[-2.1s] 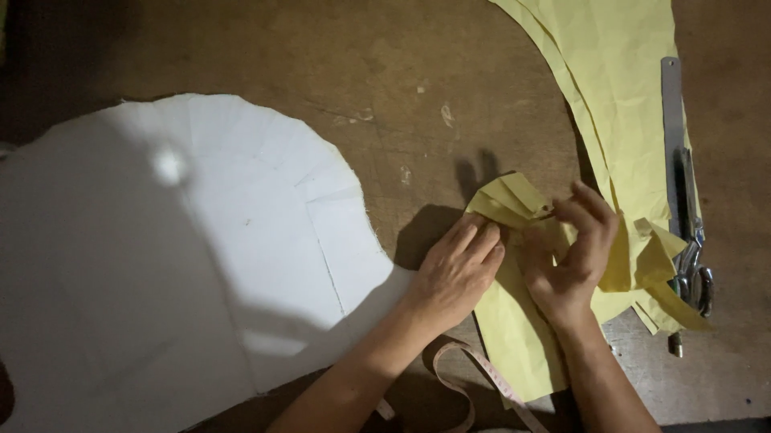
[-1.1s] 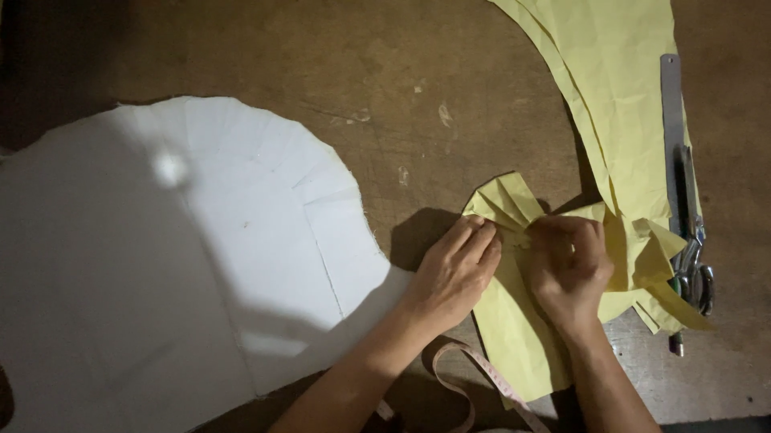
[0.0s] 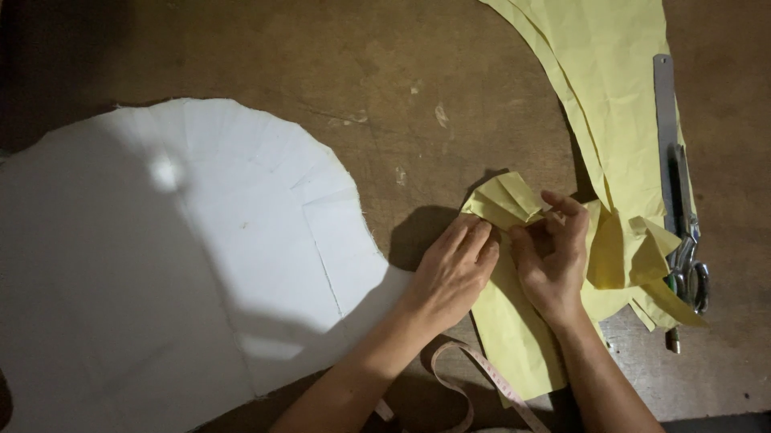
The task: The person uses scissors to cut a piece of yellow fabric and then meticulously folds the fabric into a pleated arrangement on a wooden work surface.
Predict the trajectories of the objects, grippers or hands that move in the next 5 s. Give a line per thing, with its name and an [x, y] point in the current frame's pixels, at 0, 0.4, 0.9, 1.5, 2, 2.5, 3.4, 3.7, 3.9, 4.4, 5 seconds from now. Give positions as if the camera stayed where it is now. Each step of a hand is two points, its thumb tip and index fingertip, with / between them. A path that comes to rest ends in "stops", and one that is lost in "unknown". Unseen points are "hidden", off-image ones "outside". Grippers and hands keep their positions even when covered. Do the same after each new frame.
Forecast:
pleated yellow fabric piece: [540, 272] [539, 272] [539, 273] [540, 270] [555, 270] [566, 261] [543, 265] [545, 269] [547, 267] [558, 267] [554, 267]
left hand: [489, 253]/[491, 246] [491, 253]/[491, 251] [490, 254]/[490, 249] [494, 250]/[491, 251] [487, 247]/[499, 239] [477, 245]/[501, 236] [458, 254]/[483, 219] [463, 252]/[472, 209] [467, 250]/[462, 201] [476, 247]/[494, 224] [479, 244]/[493, 232]
right hand: [515, 226]/[550, 194] [502, 220]/[540, 185] [501, 223]/[533, 185] [514, 228]/[507, 222] [516, 255]/[508, 227] [507, 264]/[512, 224] [503, 261]/[507, 228] [507, 258]/[501, 229] [507, 257]/[502, 229] [532, 238]/[526, 216] [521, 243]/[506, 231]

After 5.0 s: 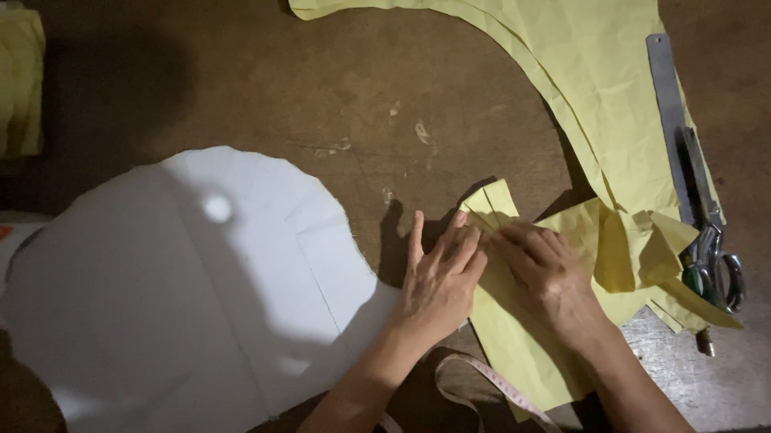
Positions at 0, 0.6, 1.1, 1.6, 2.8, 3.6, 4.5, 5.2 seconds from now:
pleated yellow fabric piece: [548, 279] [552, 287] [554, 283] [554, 291] [508, 258] [517, 243] [509, 243] [514, 248]
left hand: [469, 261]/[481, 249] [485, 282]/[505, 226] [509, 283]/[496, 225] [504, 283]/[496, 227] [437, 306]/[439, 266] [449, 315]/[448, 268] [420, 304]/[446, 286] [455, 319]/[468, 302]
right hand: [514, 256]/[497, 246] [514, 272]/[502, 261] [541, 394]/[517, 312] [548, 423]/[547, 360] [476, 359]/[475, 320] [545, 307]/[575, 261] [486, 323]/[480, 294] [481, 337]/[482, 292]

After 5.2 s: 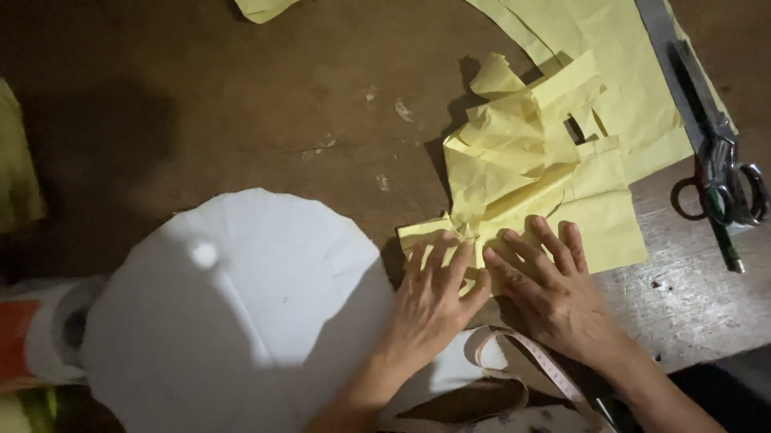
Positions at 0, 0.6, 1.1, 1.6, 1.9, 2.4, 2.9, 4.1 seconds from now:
pleated yellow fabric piece: [516, 202] [524, 202] [521, 200] [512, 214] [502, 215] [491, 201] [493, 202] [501, 195]
left hand: [472, 285]/[479, 265] [465, 276]/[472, 276] [469, 277]/[474, 270] [454, 262]/[462, 258] [447, 271]/[450, 249] [439, 273]/[444, 251] [441, 273]/[448, 246] [448, 268]/[451, 245]
right hand: [501, 297]/[491, 252] [516, 291]/[491, 258] [520, 299]/[488, 261] [484, 308]/[473, 254] [479, 290]/[459, 249] [474, 262]/[451, 248] [485, 246]/[471, 241] [464, 231]/[463, 204]

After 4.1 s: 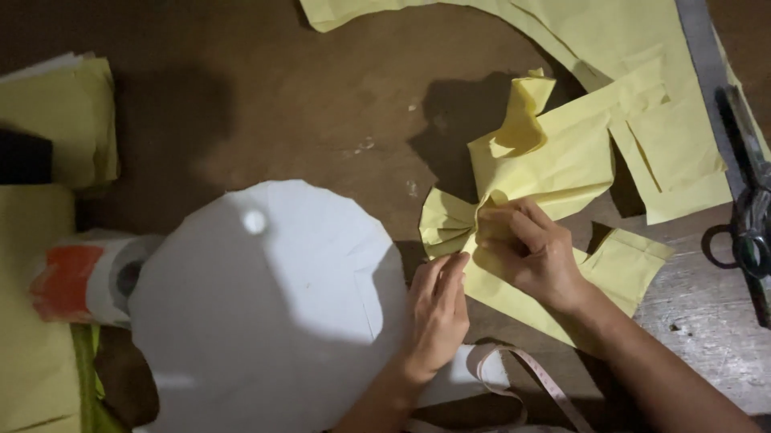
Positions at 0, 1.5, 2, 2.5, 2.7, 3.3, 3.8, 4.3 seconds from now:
left hand: [460, 278]/[465, 255] [456, 283]/[472, 261] [456, 283]/[470, 261] [460, 281]/[470, 257] [461, 286]/[472, 259] [459, 283]/[469, 265] [472, 290]/[471, 256] [473, 291]/[471, 262]
right hand: [480, 243]/[482, 217] [500, 228]/[509, 192] [517, 242]/[514, 231] [487, 225]/[493, 209] [486, 237]/[500, 218] [490, 247]/[484, 243] [489, 236]/[481, 233] [491, 233]/[483, 229]

